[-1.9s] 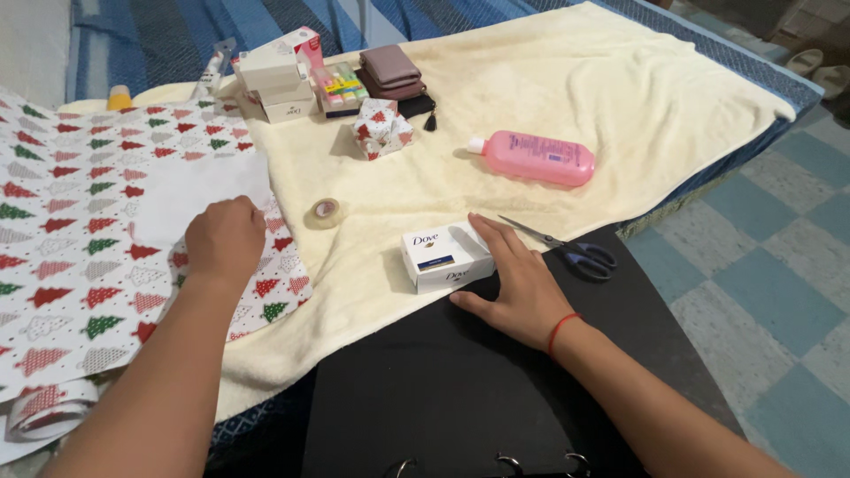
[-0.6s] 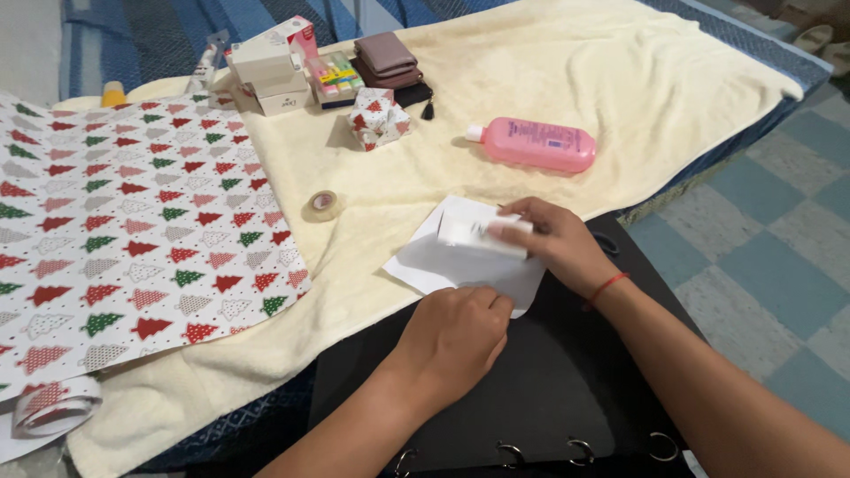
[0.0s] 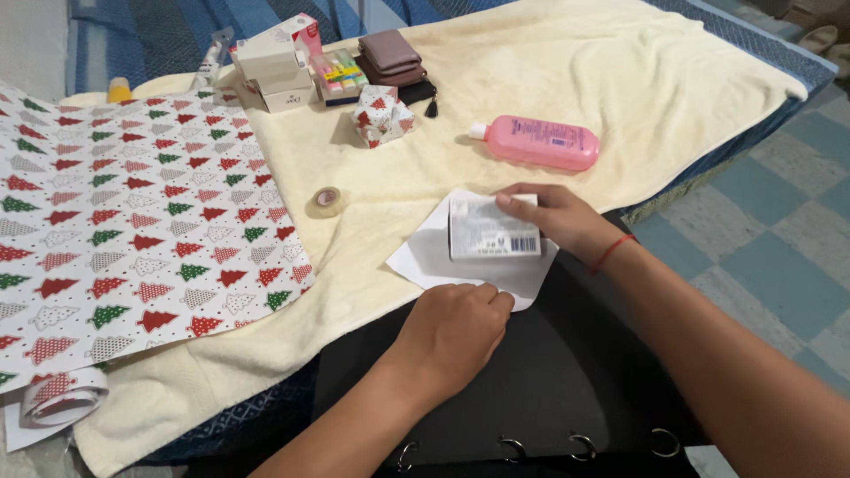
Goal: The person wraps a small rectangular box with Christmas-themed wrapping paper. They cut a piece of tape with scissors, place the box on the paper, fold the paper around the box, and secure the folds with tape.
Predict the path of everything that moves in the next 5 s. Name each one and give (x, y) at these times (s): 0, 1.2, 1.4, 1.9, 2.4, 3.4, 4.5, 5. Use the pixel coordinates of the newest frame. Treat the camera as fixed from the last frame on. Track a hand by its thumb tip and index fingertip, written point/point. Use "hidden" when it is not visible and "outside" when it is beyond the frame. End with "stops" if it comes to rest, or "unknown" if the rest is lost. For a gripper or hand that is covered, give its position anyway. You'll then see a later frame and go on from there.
small piece of Christmas wrapping paper: (465, 262) (476, 247) stops
left hand: (498, 322)/(496, 317) (433, 210)/(441, 206) (442, 243)/(448, 231) (458, 263)/(461, 240) (457, 248)/(448, 245) (456, 263)/(440, 240) (459, 276)/(441, 244) (459, 274)/(441, 244)
right hand: (499, 205)/(492, 209) (505, 240)/(515, 241) (503, 239)/(511, 237) (503, 232)/(505, 229) (502, 237)/(508, 231) (494, 232)/(505, 230) (495, 238)/(503, 235) (498, 240)/(505, 236)

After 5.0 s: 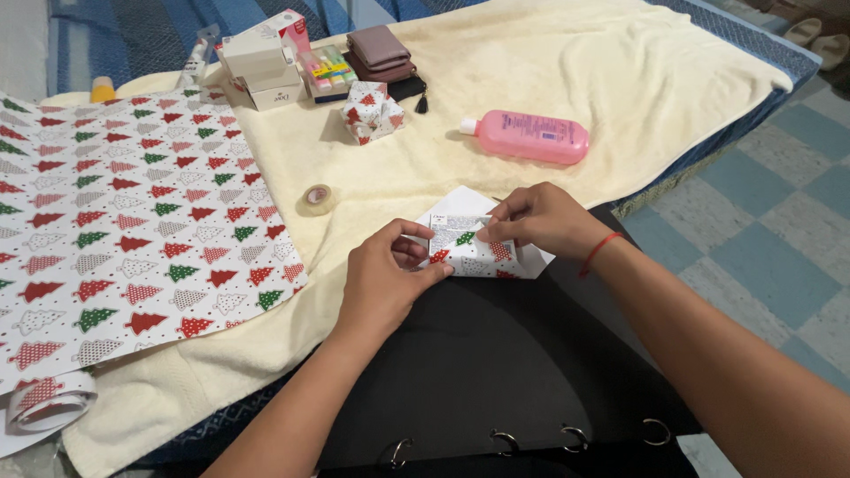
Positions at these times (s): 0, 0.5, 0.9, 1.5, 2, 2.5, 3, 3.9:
left hand: (449, 272)/(431, 242) (449, 273)/(431, 242) (450, 271)/(430, 242) (447, 265)/(432, 239) (444, 263)/(433, 237) (441, 260)/(432, 238) (441, 262)/(432, 238) (477, 289)/(494, 259)

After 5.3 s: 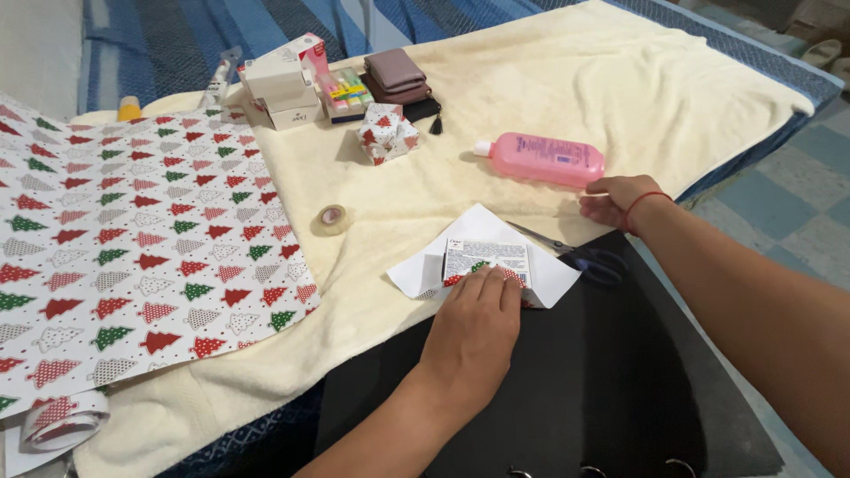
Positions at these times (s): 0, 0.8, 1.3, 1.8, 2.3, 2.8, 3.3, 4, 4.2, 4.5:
piece of clear tape: hidden hidden (516, 199) (489, 244) (485, 249) (481, 256) hidden hidden hidden hidden
right hand: (594, 186)/(590, 192) (590, 166)/(585, 172) (542, 186)/(521, 189) (494, 241)/(491, 234) (492, 249)/(495, 250) (486, 259)/(532, 248) (498, 259)/(530, 232) (485, 212)/(494, 205) (484, 214)/(500, 211) (484, 223)/(491, 210)

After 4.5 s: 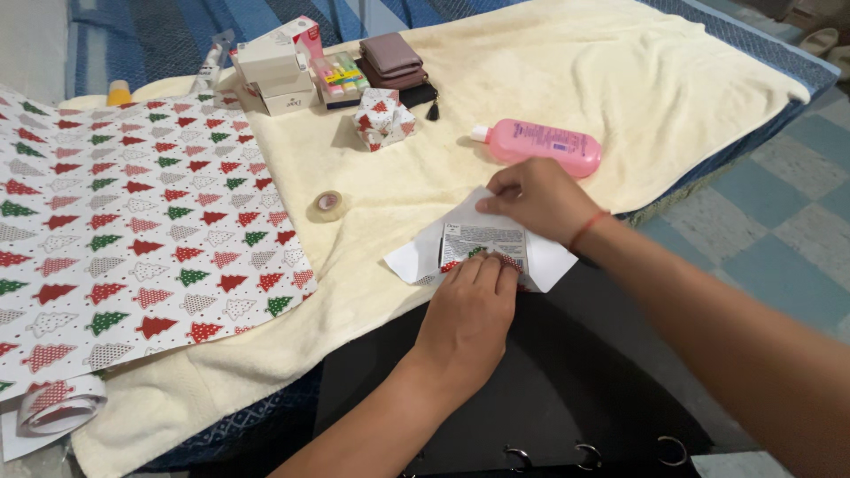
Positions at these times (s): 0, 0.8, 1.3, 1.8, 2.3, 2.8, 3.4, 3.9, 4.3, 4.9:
small piece of Christmas wrapping paper: (479, 247) (481, 240) (480, 241) (478, 245) (492, 263) stops
left hand: (494, 307)/(508, 264) (480, 283)/(497, 271) (483, 285)/(497, 274) (480, 281)/(496, 270) (481, 275)/(493, 260) (481, 273)/(478, 250) (483, 275)/(478, 266) (482, 276)/(475, 269) (475, 281)/(476, 260) (478, 276)/(479, 262)
right hand: (483, 209)/(490, 197) (509, 215)/(507, 205) (506, 215)/(502, 201) (499, 226)/(498, 215) (500, 242)/(498, 239) (509, 252)/(497, 245) (508, 296)/(495, 244) (498, 293)/(480, 258) (510, 300)/(502, 232) (503, 290)/(491, 254)

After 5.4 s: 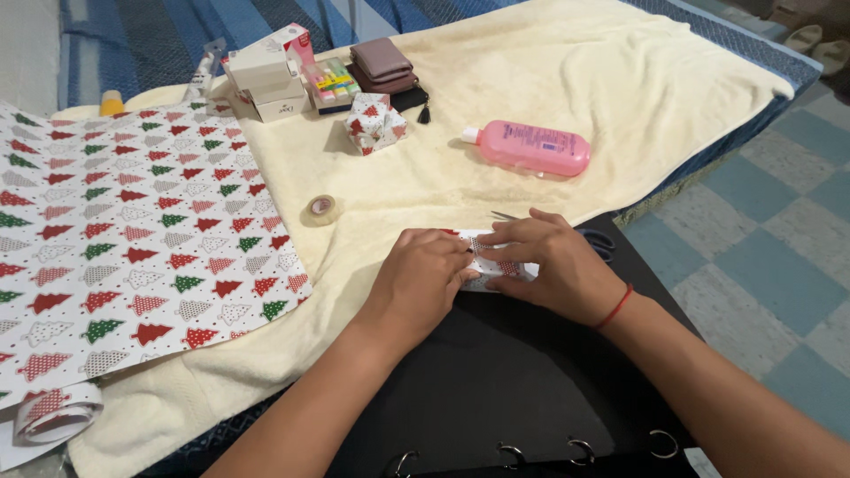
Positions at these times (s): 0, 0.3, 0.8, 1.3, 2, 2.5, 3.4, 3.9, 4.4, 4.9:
piece of clear tape: hidden hidden hidden hidden hidden hidden (485, 223) (469, 249) stops
left hand: (471, 273)/(471, 260) (473, 273)/(471, 259) (475, 274)/(468, 259) (475, 274)/(470, 259) (474, 275)/(469, 260) (474, 277)/(470, 261) (474, 277)/(464, 265) (471, 280)/(461, 263) (474, 279)/(450, 226) (473, 280)/(450, 231)
right hand: (495, 289)/(480, 258) (544, 173)/(536, 169) (547, 175)/(564, 181) (544, 173)/(560, 177) (549, 174)/(571, 177) (549, 168)/(558, 177) (502, 208)/(488, 218) (477, 255)/(485, 263) (473, 257)/(487, 265) (471, 265)/(488, 265)

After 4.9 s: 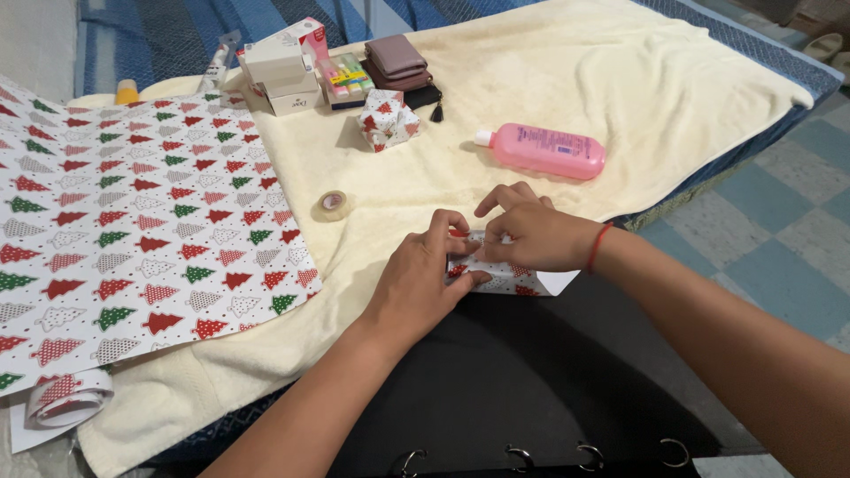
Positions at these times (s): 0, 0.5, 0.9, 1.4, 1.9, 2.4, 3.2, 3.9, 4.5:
white Dove soap box: hidden hidden (494, 256) (498, 221) (502, 184) (500, 200) (499, 188) (503, 195) (490, 218)
small piece of Christmas wrapping paper: (497, 268) (496, 266) (499, 260) (495, 260) (494, 180) (499, 201) (498, 182) (502, 182) (487, 192)
left hand: (483, 277)/(461, 228) (482, 276)/(462, 230) (483, 275)/(478, 260) (476, 275)/(465, 263) (487, 201)/(458, 193) (481, 182)/(481, 182) (496, 179)/(463, 116) (495, 190)/(452, 110) (474, 147)/(468, 106)
right hand: (481, 262)/(498, 263) (483, 271)/(524, 223) (516, 266)/(525, 204) (498, 288)/(483, 234) (488, 215)/(530, 135) (526, 189)/(520, 157) (521, 194)/(536, 130) (523, 205)/(534, 138) (512, 226)/(515, 161)

